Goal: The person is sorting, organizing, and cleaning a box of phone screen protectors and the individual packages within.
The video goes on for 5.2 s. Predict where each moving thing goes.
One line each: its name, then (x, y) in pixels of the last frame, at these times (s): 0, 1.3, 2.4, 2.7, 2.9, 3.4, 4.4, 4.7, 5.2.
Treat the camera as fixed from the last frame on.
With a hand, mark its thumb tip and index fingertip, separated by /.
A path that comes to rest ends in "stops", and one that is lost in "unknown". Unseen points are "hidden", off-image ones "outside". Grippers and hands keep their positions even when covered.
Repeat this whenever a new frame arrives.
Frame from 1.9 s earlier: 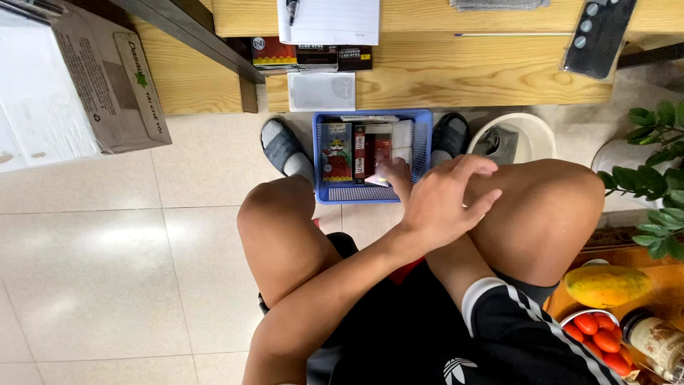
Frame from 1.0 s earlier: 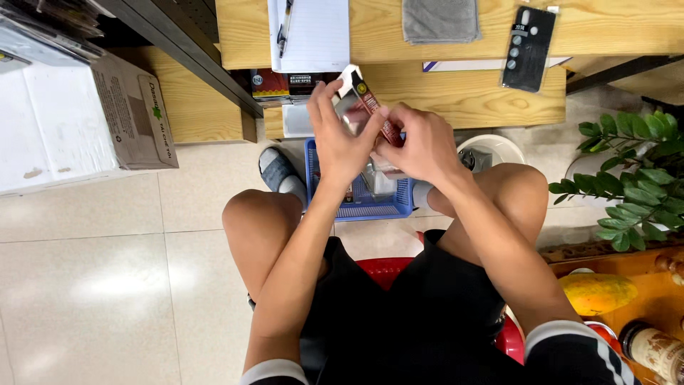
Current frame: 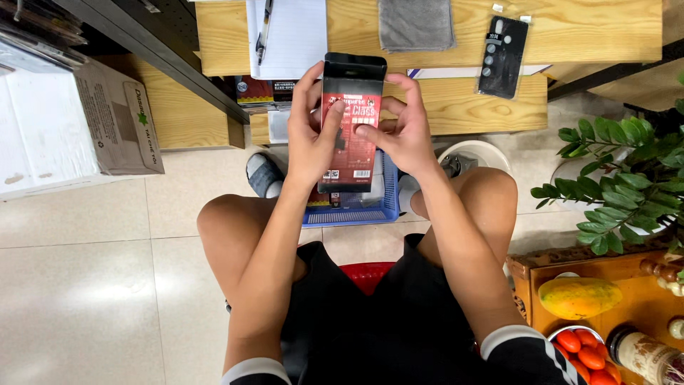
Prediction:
red and black tempered glass box: (351, 128) (368, 144) (360, 131) (353, 132) (363, 149) (349, 159) stops
left hand: (343, 104)/(329, 68) (368, 129)/(349, 84) (387, 148)/(361, 87) (385, 153)/(351, 87) (398, 170)/(372, 96) (395, 182)/(372, 107) stops
right hand: (354, 134)/(382, 79) (377, 113)/(369, 102) (375, 113)/(369, 109) (382, 114)/(363, 116) (358, 118)/(344, 117) (300, 139)/(294, 145) (297, 122)/(295, 131) stops

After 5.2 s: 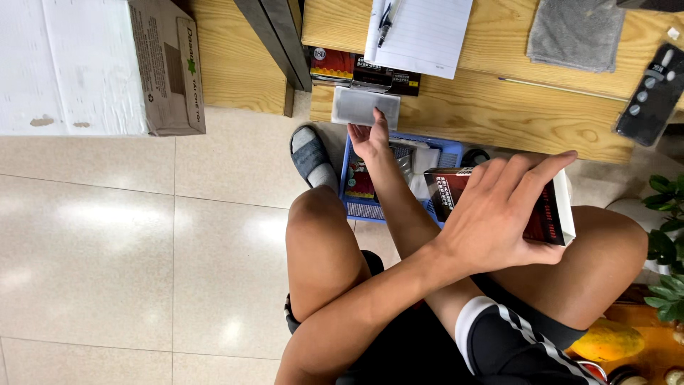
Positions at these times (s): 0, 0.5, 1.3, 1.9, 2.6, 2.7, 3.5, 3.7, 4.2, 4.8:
red and black tempered glass box: (500, 202) (500, 203) (511, 209) (499, 187) (428, 145) (425, 142) (432, 138) (429, 138) (431, 136) (518, 192)
stack of white screen protector sleeves: (366, 108) (367, 108) (431, 127) (451, 115) (547, 176) (541, 186) (535, 217) (535, 209) (556, 201) (657, 185)
left hand: (560, 246)/(568, 158) (558, 246)/(565, 158) (564, 254)/(583, 164) (542, 228)/(574, 137) (463, 183)/(519, 114) (457, 180)/(519, 119) (444, 188)/(513, 157) (444, 190)/(512, 155) (459, 175)/(521, 143) (550, 219)/(557, 158)
right hand: (376, 108)/(366, 115) (371, 104)/(366, 109) (430, 118)/(439, 118) (454, 127)/(470, 114) (545, 183)/(545, 155) (535, 188)/(546, 166) (519, 209)/(531, 194) (520, 204)/(524, 181) (546, 195)/(554, 162) (627, 249)/outside

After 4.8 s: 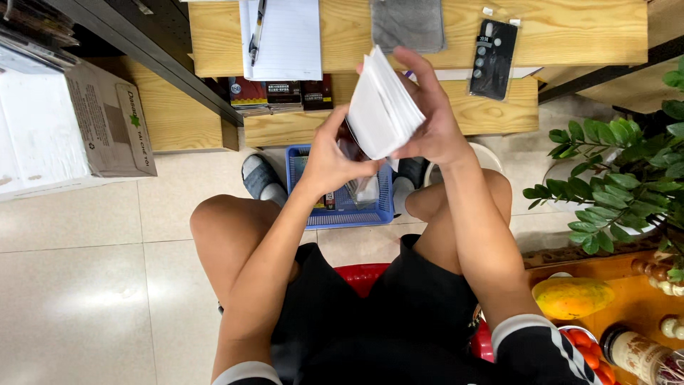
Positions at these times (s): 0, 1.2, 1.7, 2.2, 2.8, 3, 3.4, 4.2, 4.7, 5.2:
red and black tempered glass box: (349, 147) (349, 151) (346, 148) (346, 129) (335, 128) (331, 126) (332, 121) (322, 118) (346, 121) (343, 127)
stack of white screen protector sleeves: (384, 105) (377, 88) (380, 100) (424, 110) (372, 141) (367, 145) (378, 136) (364, 150) (425, 96) (416, 97)
left hand: (378, 162)/(367, 115) (375, 163)/(359, 97) (373, 160)/(353, 90) (371, 150)/(337, 80) (366, 147)/(325, 76) (361, 137)/(325, 79) (358, 137)/(323, 77) (330, 123)/(323, 102) (377, 137)/(344, 111) (371, 144)/(353, 127)
right hand: (397, 158)/(402, 46) (390, 135)/(387, 81) (407, 127)/(399, 60) (428, 115)/(428, 58) (370, 169)/(350, 128) (366, 176)/(345, 134) (367, 162)/(359, 116) (357, 177)/(341, 135) (460, 70)/(459, 38) (446, 90)/(463, 63)

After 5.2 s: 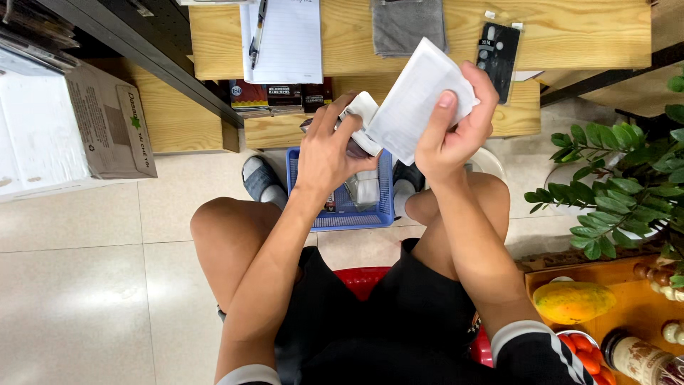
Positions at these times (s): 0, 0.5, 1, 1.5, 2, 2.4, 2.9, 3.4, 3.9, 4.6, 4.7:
red and black tempered glass box: (344, 130) (344, 133) (353, 143) (356, 151) (349, 145) (336, 138) (336, 133) (334, 126) (329, 120) (334, 117) (327, 116)
stack of white screen protector sleeves: (419, 102) (400, 112) (399, 95) (400, 104) (384, 104) (391, 107) (371, 110) (346, 114) (333, 115) (343, 103) (344, 102)
left hand: (373, 147)/(354, 130) (378, 145)/(358, 122) (382, 157)/(364, 130) (383, 160)/(361, 118) (383, 159)/(347, 104) (369, 156)/(352, 102) (368, 144)/(343, 96) (366, 139)/(331, 92) (352, 131)/(313, 89) (362, 129)/(317, 81) (360, 130)/(318, 86)
right hand: (449, 95)/(467, 68) (419, 115)/(423, 100) (397, 96)/(406, 90) (397, 105)/(424, 99) (388, 109)/(413, 104) (398, 98)/(408, 77) (396, 99)/(394, 84) (358, 112)/(350, 111) (334, 143)/(328, 110) (351, 120)/(348, 100) (346, 121)/(345, 100)

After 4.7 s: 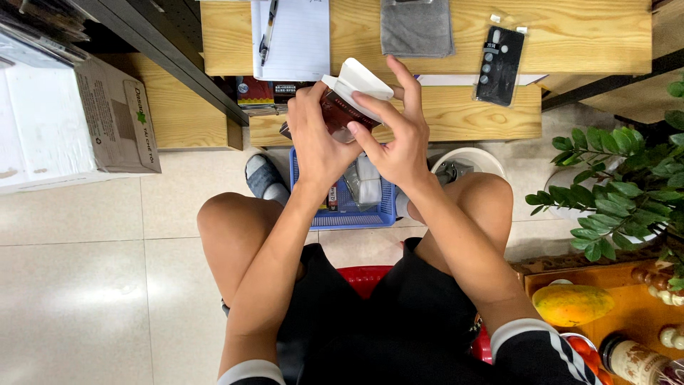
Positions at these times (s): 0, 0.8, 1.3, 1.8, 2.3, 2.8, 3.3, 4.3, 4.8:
red and black tempered glass box: (336, 112) (352, 120) (348, 116) (342, 120) (345, 119) (345, 115) (311, 119) (304, 147) (365, 108)
left hand: (366, 127)/(327, 83) (377, 135)/(339, 94) (373, 133)/(328, 82) (365, 138)/(343, 84) (363, 127)/(330, 79) (374, 126)/(337, 82) (291, 81)/(267, 61) (299, 90)/(244, 66) (407, 175)/(402, 155)
right hand: (354, 117)/(354, 97) (377, 114)/(384, 81) (364, 126)/(358, 98) (369, 111)/(364, 102) (354, 123)/(346, 98) (355, 127)/(354, 87) (349, 179)/(340, 117) (322, 166)/(326, 171) (371, 122)/(375, 134)

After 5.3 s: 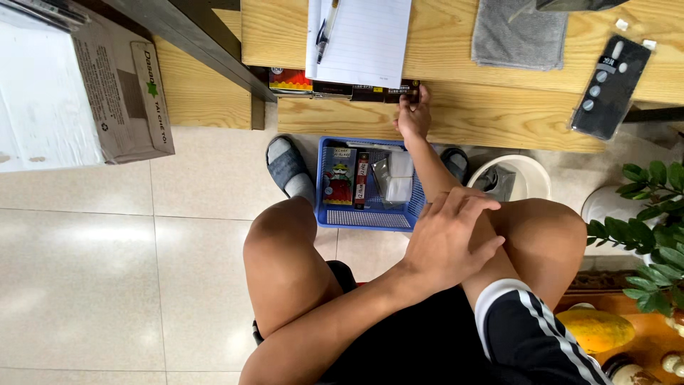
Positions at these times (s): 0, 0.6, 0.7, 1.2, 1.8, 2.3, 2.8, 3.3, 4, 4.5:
dark red screen protector box: (361, 179) (361, 179) (361, 179) (361, 179) (361, 179) (361, 179) (361, 179) (361, 179) (380, 181) (375, 179)
left hand: (494, 241)/(495, 205) (491, 247)/(495, 208) (490, 245)/(494, 207) (492, 248)/(494, 211) (510, 215)/(509, 209) (485, 186)/(489, 191) (427, 236)/(425, 235) (382, 211)/(362, 194) (380, 199)/(365, 193) (381, 198)/(362, 184)
right hand: (404, 98)/(417, 89) (393, 107)/(421, 99) (394, 114)/(407, 112) (362, 104)/(361, 102) (429, 169)/(437, 174) (554, 311)/(598, 275) (523, 250)/(511, 244) (476, 264)/(476, 260) (494, 249)/(490, 242) (509, 241)/(500, 231)

